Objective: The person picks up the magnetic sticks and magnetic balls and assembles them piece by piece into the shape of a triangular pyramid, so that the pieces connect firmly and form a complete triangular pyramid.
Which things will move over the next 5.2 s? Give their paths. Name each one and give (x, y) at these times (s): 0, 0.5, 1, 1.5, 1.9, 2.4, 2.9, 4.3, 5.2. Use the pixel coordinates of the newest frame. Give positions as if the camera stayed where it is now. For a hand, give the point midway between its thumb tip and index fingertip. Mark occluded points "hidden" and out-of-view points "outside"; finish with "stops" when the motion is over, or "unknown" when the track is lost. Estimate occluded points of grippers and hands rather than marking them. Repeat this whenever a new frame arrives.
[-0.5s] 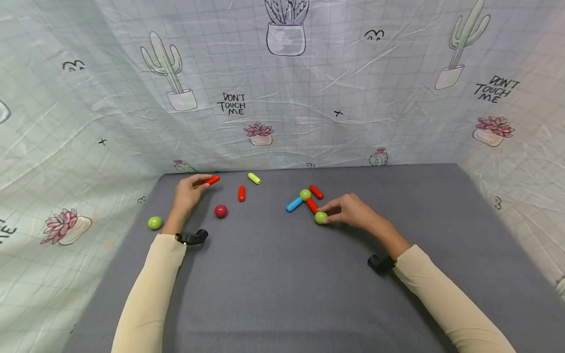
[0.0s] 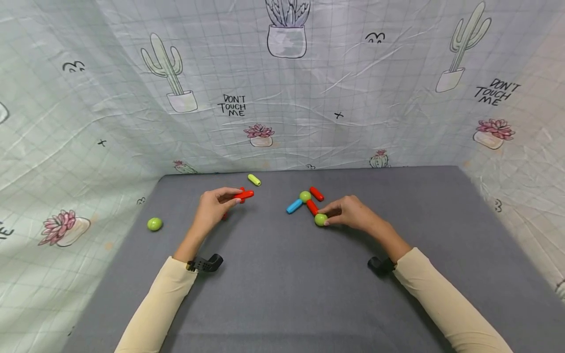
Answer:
red magnetic stick: (245, 195) (263, 207) (278, 217) (282, 220) stops
green magnetic ball: (320, 220) (313, 217) (299, 217) stops
blue magnetic stick: (294, 206) (287, 204) (274, 205) stops
green magnetic ball: (305, 196) (298, 195) (284, 195) stops
red magnetic stick: (313, 208) (305, 205) (291, 205) stops
left hand: (239, 196) (256, 209) (271, 219) (276, 221) (277, 221) (277, 221) (278, 220) (267, 215) (221, 207)
right hand: (321, 220) (312, 218) (299, 218) stops

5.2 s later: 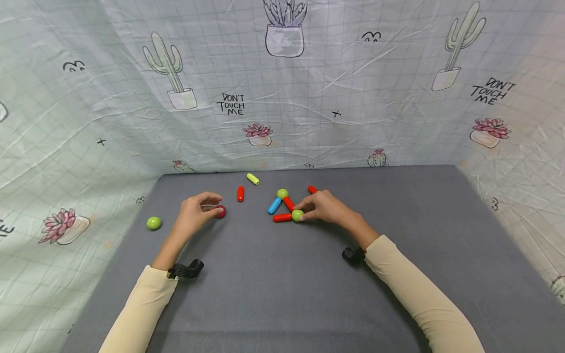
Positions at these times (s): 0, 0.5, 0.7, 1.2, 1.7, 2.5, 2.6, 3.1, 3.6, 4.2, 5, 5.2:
red magnetic ball: (221, 212) (220, 211) (220, 212) (220, 212) (220, 211) (220, 212) (220, 212) (220, 211) (220, 212) (228, 213) (258, 221) (262, 222)
left hand: (220, 206) (214, 210) (215, 209) (217, 210) (219, 212) (219, 212) (219, 212) (218, 212) (218, 212) (226, 214) (257, 221) (262, 222)

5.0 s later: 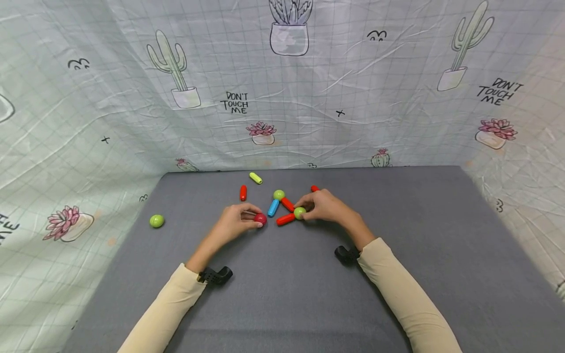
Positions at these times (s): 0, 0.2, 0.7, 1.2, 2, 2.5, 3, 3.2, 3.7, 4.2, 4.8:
left hand: (260, 220) (264, 221) (270, 222) (270, 220) (276, 219) (271, 219) stops
right hand: (297, 214) (297, 214) (297, 214) (297, 213) (298, 213) (298, 212) (299, 213) (299, 214) (299, 214) (299, 214) (310, 199)

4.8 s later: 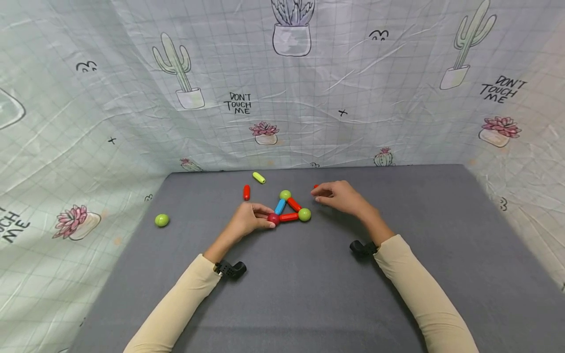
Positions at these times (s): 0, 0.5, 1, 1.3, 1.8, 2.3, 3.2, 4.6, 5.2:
red magnetic stick: (316, 186) (316, 186) (316, 186) (320, 192) (320, 192) (317, 190) (316, 194) (312, 194) (309, 197)
right hand: (313, 198) (322, 188) (321, 187) (319, 188) (317, 189) (316, 190) (314, 197) (310, 197) (307, 199)

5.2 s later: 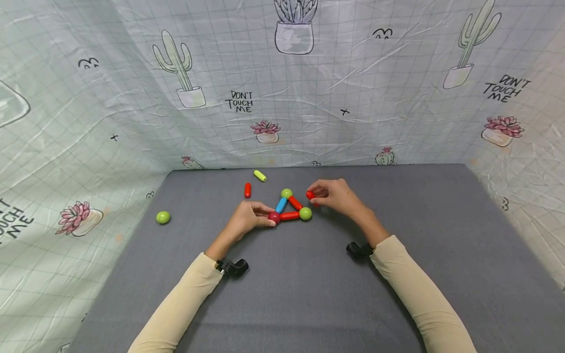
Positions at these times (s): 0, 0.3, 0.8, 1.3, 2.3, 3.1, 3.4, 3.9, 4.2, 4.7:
right hand: (308, 198) (307, 198) (306, 198) (303, 199) (300, 199) (298, 200) (298, 201) (304, 203) (306, 206) (305, 213)

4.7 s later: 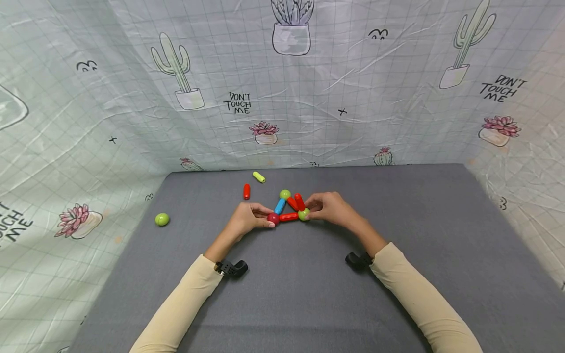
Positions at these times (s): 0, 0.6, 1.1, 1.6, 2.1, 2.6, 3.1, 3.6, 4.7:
left hand: (273, 220) (273, 220) (274, 221) (273, 220) (257, 203) (244, 193) stops

